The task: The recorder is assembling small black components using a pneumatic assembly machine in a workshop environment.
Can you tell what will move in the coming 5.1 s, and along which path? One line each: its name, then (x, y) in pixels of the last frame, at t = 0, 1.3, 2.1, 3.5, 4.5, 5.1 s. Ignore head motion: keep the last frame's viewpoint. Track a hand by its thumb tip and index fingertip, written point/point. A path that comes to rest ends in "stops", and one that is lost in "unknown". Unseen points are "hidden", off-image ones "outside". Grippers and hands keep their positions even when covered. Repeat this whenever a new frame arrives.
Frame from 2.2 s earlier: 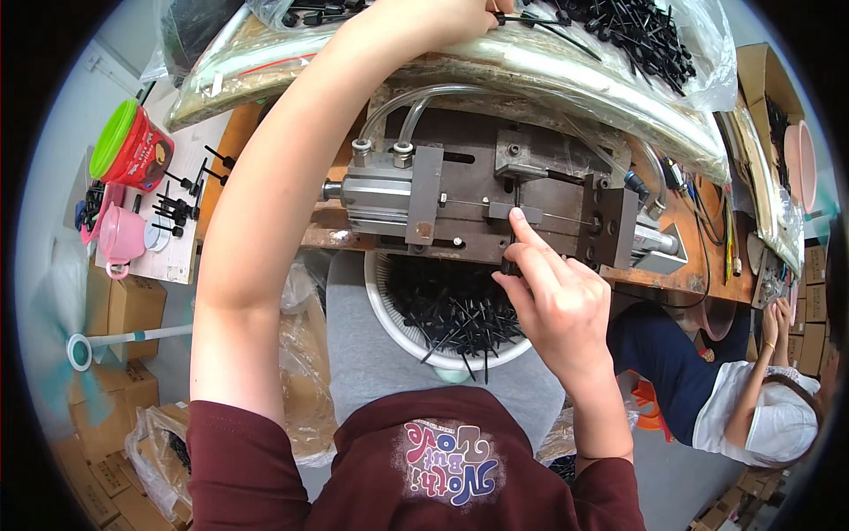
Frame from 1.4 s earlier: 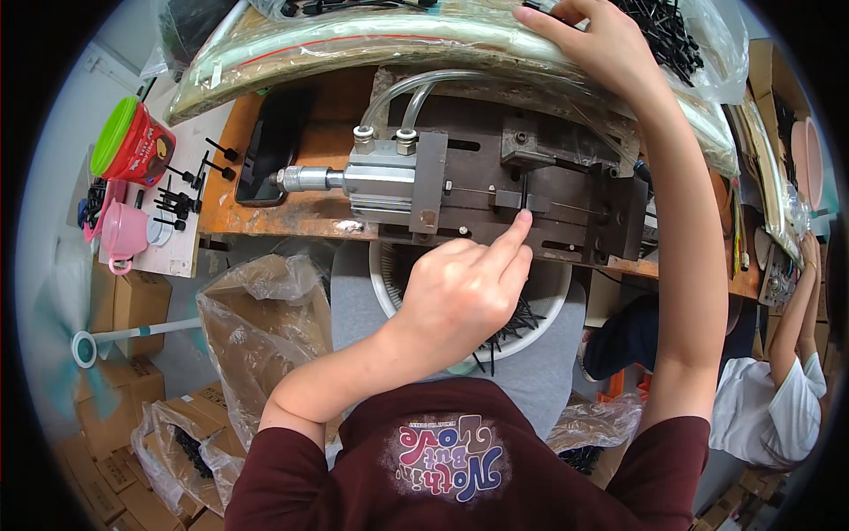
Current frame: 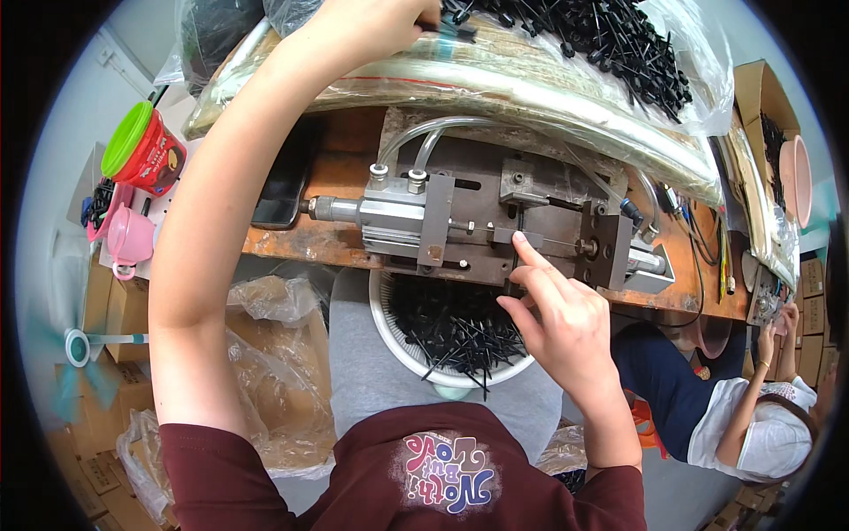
black plastic pin: (451, 31) (508, 215) (536, 283) hidden hidden hidden
black plastic pin: (444, 20) (487, 189) (489, 256) (498, 248) (518, 225) (518, 225)
left hand: (413, 23)/(416, 19) (472, 242)/(482, 221) (491, 298)/(504, 274) (484, 341)/(487, 313) (511, 305)/(514, 284) (512, 307)/(512, 288)
right hand: (509, 303)/(521, 284) (511, 302)/(515, 279) (519, 341)/(530, 321) (678, 108)/(651, 60) (591, 89)/(586, 58) (583, 69)/(580, 48)

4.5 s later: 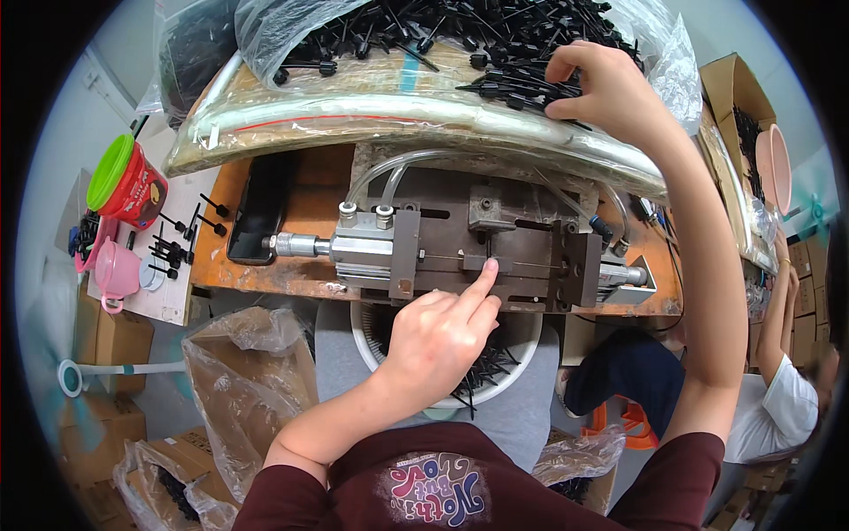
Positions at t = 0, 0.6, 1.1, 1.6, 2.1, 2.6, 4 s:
black plastic pin: (490, 250) (490, 249) (522, 251) hidden hidden hidden hidden
black plastic pin: hidden (525, 90) (590, 61) (502, 335) (485, 271) (491, 247) hidden
black plastic pin: hidden hidden (614, 43) (529, 274) (592, 269) (586, 288) (490, 251)
black plastic pin: hidden hidden (638, 37) (584, 248) (637, 267) (612, 280) (540, 280)
left hand: (488, 327)/(489, 307) (488, 330)/(486, 312) (506, 368)/(503, 318) (493, 358)/(511, 316) (481, 343)/(487, 317) (480, 326)/(485, 303) (475, 323)/(472, 313)
right hand: (557, 107)/(551, 76) (548, 88)/(545, 68) (603, 51)/(604, 49) (527, 276)/(526, 257) (603, 267)/(595, 242) (595, 281)/(586, 267) (530, 334)/(537, 308)

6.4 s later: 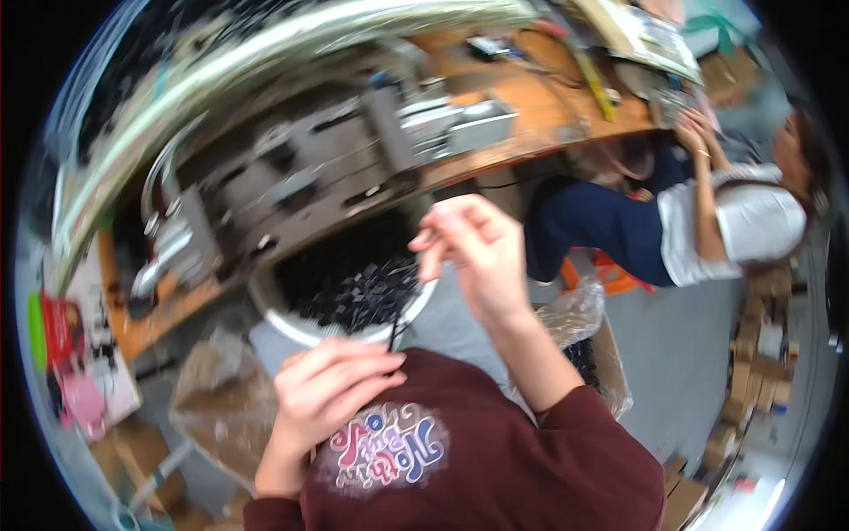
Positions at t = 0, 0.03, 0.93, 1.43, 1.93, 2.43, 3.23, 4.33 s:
black plastic pin: (399, 316) (398, 319) (379, 287) (297, 204) (286, 179) (304, 204) hidden hidden
left hand: (389, 387)/(380, 363) (392, 380)/(386, 356) (378, 350)/(374, 325) (337, 282)/(320, 257) (329, 251)/(313, 232) (354, 288)/(338, 271) (274, 299)/(254, 282) (264, 1)/outside
right hand: (411, 230)/(396, 237) (421, 228)/(406, 237) (385, 236)/(375, 252) (366, 261)/(357, 249) (286, 310)/(261, 242) (349, 369)/(315, 354) (388, 303)/(345, 264) (307, 234)/(274, 190)

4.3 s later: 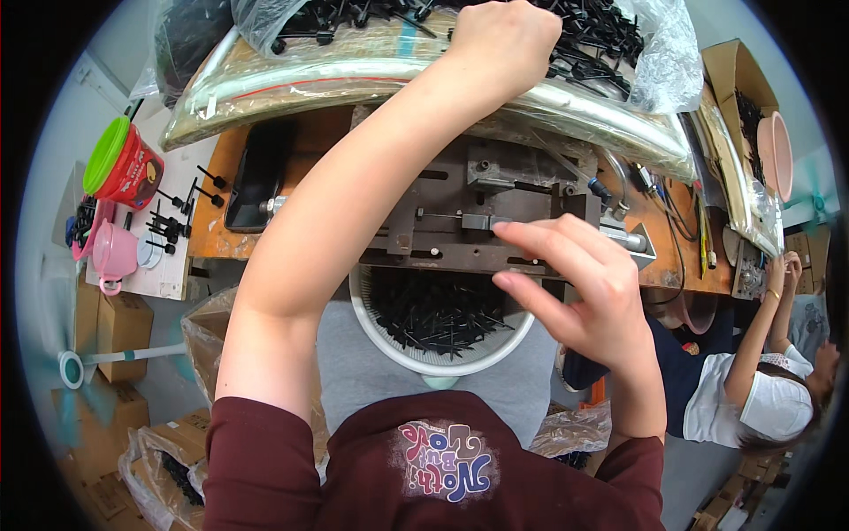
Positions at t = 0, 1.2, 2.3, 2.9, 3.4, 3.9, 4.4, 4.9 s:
black plastic pin: hidden hidden hidden hidden hidden (578, 86) (505, 251) (486, 212)
black plastic pin: hidden hidden hidden hidden hidden hidden (577, 180) (566, 219)
black plastic pin: hidden hidden hidden hidden hidden hidden (594, 195) (584, 231)
left hand: (538, 48)/(531, 42) (474, 290)/(481, 267) (517, 70)/(481, 59) (477, 297)/(484, 271) (478, 289)/(482, 268) (501, 245)/(490, 156) (495, 318)/(502, 286) (478, 288)/(482, 268)
right hand: (507, 277)/(511, 231) (595, 126)/(591, 105) (487, 286)/(488, 265) (548, 40)/(534, 13) (554, 48)/(543, 28) (646, 77)/(632, 56) (627, 189)/(616, 160) (617, 219)/(605, 186)

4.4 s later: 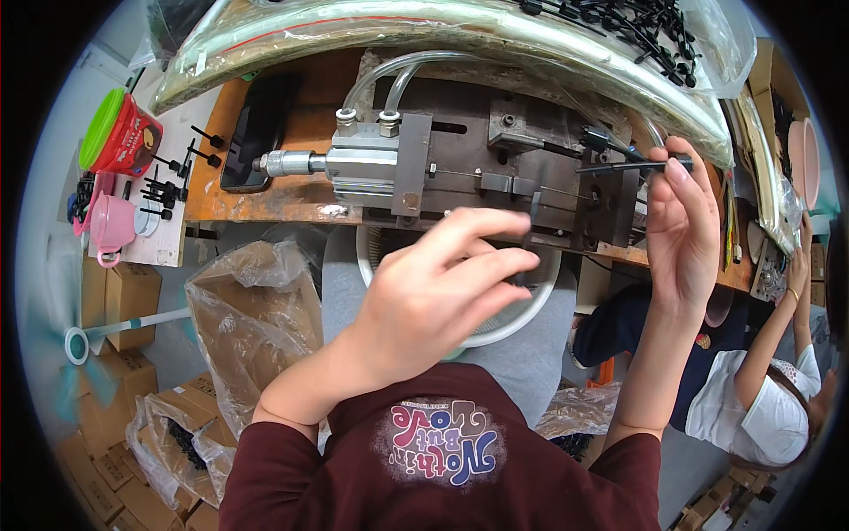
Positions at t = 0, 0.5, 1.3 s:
black plastic pin: (532, 219) (511, 173) hidden
black plastic pin: (617, 147) (602, 190) (513, 170)
black plastic pin: (634, 166) (622, 205) (642, 164)
left hand: (515, 296)/(527, 260) (497, 258)/(503, 235) (499, 259)/(502, 237)
right hand: (673, 165)/(661, 131) (660, 197)/(648, 158) (661, 201)/(665, 158)

